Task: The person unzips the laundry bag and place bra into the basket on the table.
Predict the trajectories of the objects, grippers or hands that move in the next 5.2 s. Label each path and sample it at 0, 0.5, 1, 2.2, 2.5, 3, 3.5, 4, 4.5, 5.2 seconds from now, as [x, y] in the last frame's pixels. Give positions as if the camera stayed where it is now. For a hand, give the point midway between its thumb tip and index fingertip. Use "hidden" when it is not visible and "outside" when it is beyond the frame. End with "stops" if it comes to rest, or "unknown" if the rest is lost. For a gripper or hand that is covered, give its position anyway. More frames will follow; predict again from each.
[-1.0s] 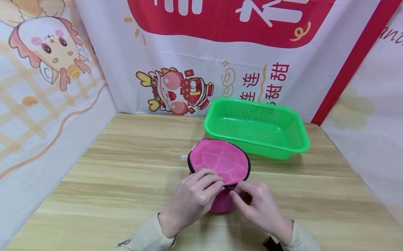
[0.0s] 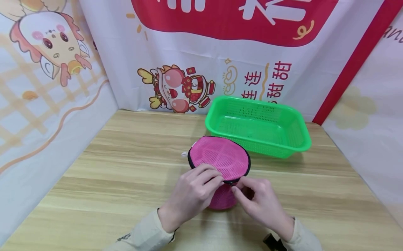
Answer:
right hand: [231, 192] [228, 192] [229, 188] [236, 188] [234, 192] [233, 192] [234, 191] [237, 190] [235, 190] [234, 183]

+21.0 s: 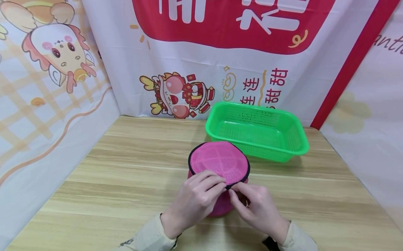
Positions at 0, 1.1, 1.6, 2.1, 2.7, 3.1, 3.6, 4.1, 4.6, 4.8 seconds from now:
right hand: [228, 194] [237, 198] [238, 196] [236, 193] [235, 193] [235, 193] [238, 194] [237, 191] [231, 193] [231, 193]

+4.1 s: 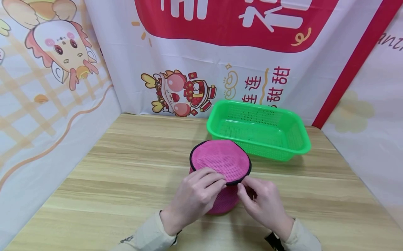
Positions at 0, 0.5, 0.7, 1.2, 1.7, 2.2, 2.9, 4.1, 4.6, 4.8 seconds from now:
right hand: [238, 190] [232, 191] [231, 192] [231, 191] [233, 194] [237, 196] [239, 196] [229, 193] stops

